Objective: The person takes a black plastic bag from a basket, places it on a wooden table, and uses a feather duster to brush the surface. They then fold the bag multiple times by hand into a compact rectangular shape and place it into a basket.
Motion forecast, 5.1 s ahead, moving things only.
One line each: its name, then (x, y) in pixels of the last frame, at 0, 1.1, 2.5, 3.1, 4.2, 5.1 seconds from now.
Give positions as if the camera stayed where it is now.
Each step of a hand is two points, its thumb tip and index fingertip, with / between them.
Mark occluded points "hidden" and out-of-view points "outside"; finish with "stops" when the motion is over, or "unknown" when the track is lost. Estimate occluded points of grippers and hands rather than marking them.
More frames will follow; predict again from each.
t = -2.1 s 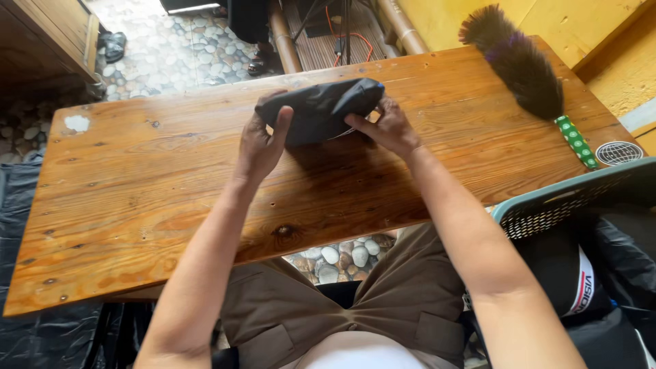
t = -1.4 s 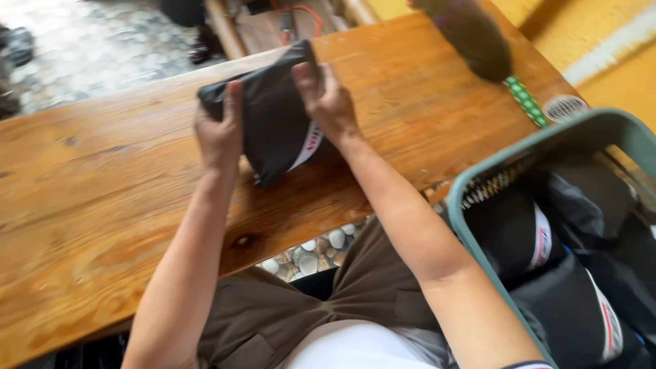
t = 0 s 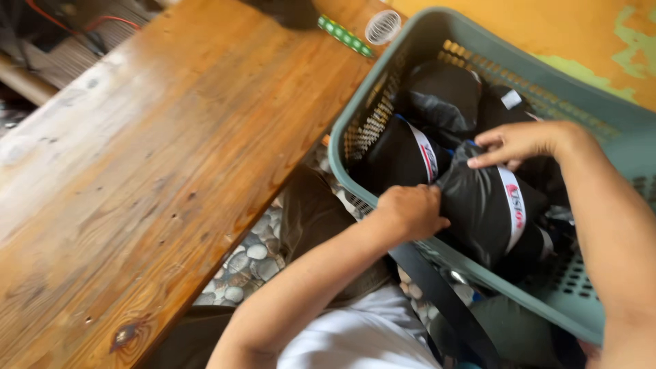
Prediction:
left hand: (451, 223)/(431, 196) (103, 276)/(81, 273) outside outside outside outside
right hand: (471, 165)/(477, 166) (158, 184)/(157, 167) outside outside outside outside

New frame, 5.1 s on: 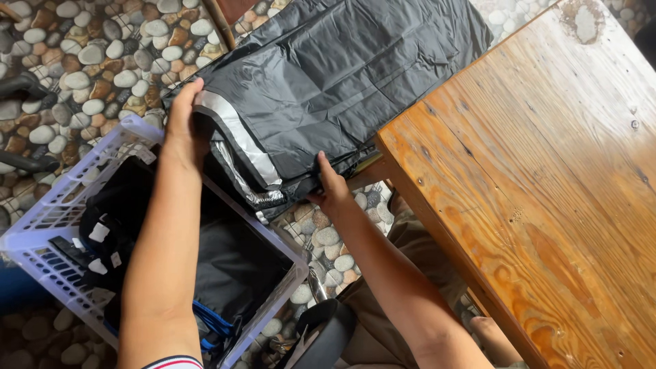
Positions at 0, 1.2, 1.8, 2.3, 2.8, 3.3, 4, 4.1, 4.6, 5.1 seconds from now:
folded black plastic bag with silver stripe: (328, 97) (267, 146) (196, 165) (513, 179) outside outside outside outside outside outside
left hand: (207, 80)/(223, 87) (134, 174)/(127, 160) unknown
right hand: (318, 147)/(325, 172) (337, 148)/(331, 151) (334, 117)/(340, 95) outside/(649, 302) outside outside outside outside outside outside

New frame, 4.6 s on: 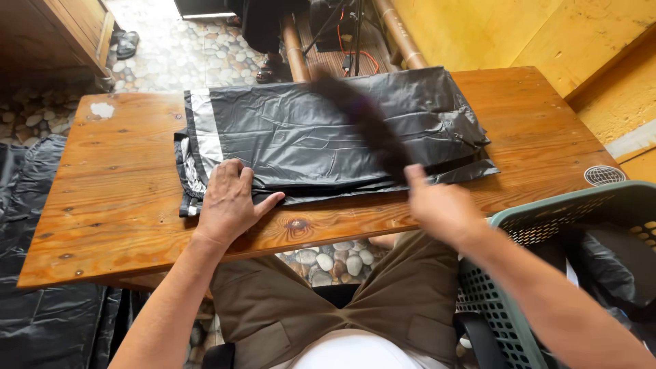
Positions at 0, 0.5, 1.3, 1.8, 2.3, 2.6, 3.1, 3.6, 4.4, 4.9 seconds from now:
folded black plastic bag with silver stripe: (328, 137) (337, 136) (324, 138) (321, 139) (323, 142) (325, 140) (328, 141) (330, 146) (325, 68) (335, 145)
feather duster with green handle: (377, 138) (293, 184) (479, 90) (454, 112) (524, 100) (513, 98) (513, 98) (513, 98) (513, 98) (513, 83)
left hand: (282, 197)/(249, 181) (278, 200)/(250, 180) (299, 201)/(279, 168) (290, 202)/(270, 171) (218, 139)/(174, 136) (217, 127)/(181, 141) (205, 124)/(195, 119) (213, 123)/(203, 132) (173, 67)/(155, 58) (174, 164)/(211, 151)
right hand: (412, 207)/(418, 170) (359, 234)/(348, 205) (470, 155)/(483, 137) (481, 162)/(477, 148) (530, 146)/(547, 132) (446, 107)/(471, 108) (447, 119)/(448, 118) (454, 123)/(454, 120) (486, 69)/(487, 52) (525, 123)/(512, 106)

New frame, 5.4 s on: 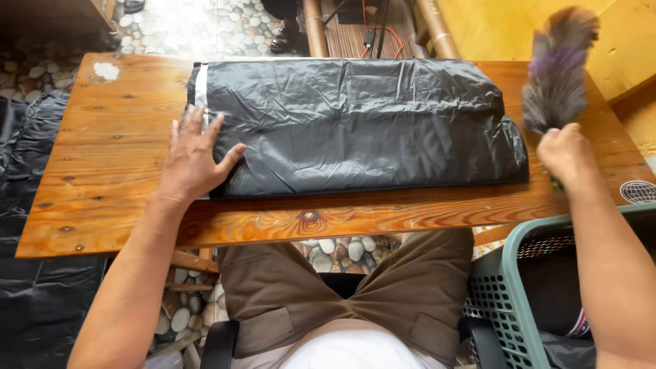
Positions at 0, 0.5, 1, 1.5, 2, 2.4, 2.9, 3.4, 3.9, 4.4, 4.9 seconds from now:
folded black plastic bag with silver stripe: (354, 127) (357, 132) (361, 132) (356, 132) (352, 131) (359, 129) (355, 132) (345, 136) (354, 137) (344, 136) (343, 136)
feather duster with green handle: (556, 92) (292, 166) (351, 152) (460, 128) (502, 134) (297, 183) (571, 113) (575, 100) stops
left hand: (242, 150)/(220, 116) (236, 142)/(202, 103) (236, 141)/(212, 111) (233, 141)/(206, 110) (239, 147)/(210, 117) (236, 141)/(203, 114) (237, 149)/(206, 115) (215, 107)/(174, 113) (227, 104)/(198, 110) (214, 94)/(205, 101) (223, 101)/(211, 100)
right hand: (553, 135)/(564, 138) (363, 229)/(348, 192) (389, 234)/(392, 184) (440, 205)/(449, 174) (494, 188)/(497, 168) (359, 228)/(343, 201) (572, 159)/(588, 155) (592, 148)/(597, 137) (482, 95)/(488, 107) (479, 106)/(475, 105) (477, 117)/(474, 111)

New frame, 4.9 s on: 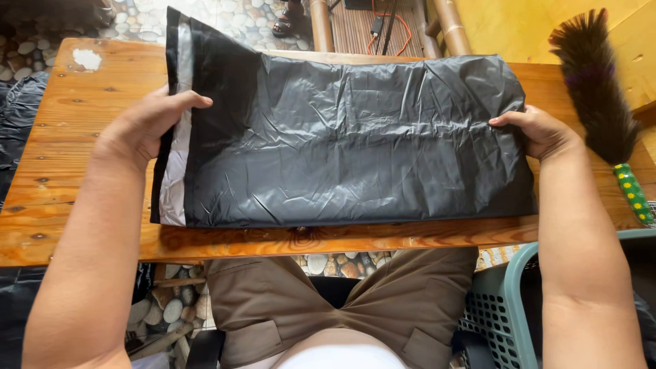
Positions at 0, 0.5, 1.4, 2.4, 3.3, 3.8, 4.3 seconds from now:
folded black plastic bag with silver stripe: (346, 141) (347, 152) (355, 135) (354, 134) stops
feather duster with green handle: (599, 108) (599, 108) (599, 108) (608, 126) (592, 141) (456, 247) (311, 253)
left hand: (215, 104)/(203, 99) (212, 113)/(210, 118) (161, 155)/(219, 152) (334, 186)/(345, 156) (348, 102)/(336, 113) unknown
right hand: (491, 124)/(487, 117) (496, 129)/(499, 123) (555, 142)/(518, 124) (615, 167)/(611, 169) (589, 172)/(580, 184) (416, 286)/(413, 294) (348, 296)/(337, 271)

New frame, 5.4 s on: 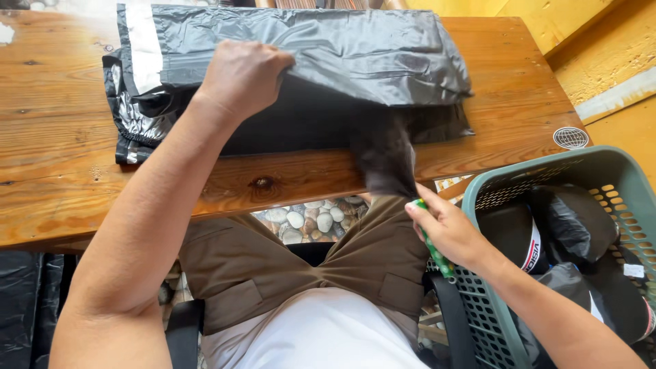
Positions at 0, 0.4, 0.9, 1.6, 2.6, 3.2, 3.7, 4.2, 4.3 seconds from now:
folded black plastic bag with silver stripe: (297, 80) (290, 78) (300, 80) (290, 81) (279, 82) (273, 78) (281, 89) (267, 98) (265, 96)
feather duster with green handle: (387, 159) (503, 89) (192, 122) (433, 80) (510, 55) (480, 34) stops
left hand: (280, 62)/(274, 78) (270, 143)/(256, 100) (207, 146)/(172, 114) (198, 149)/(169, 118) (219, 175)/(204, 101) (205, 140)/(216, 126) (149, 194)/(163, 126) (40, 161)/(92, 107) (81, 130)/(125, 117)
right hand: (410, 208)/(399, 179) (467, 158)/(477, 167) (279, 194)/(271, 150) (441, 137)/(445, 118) (513, 105)/(524, 92) (351, 160)/(346, 102) (401, 121)/(356, 106) (388, 113)/(382, 102) (386, 108)/(386, 96)

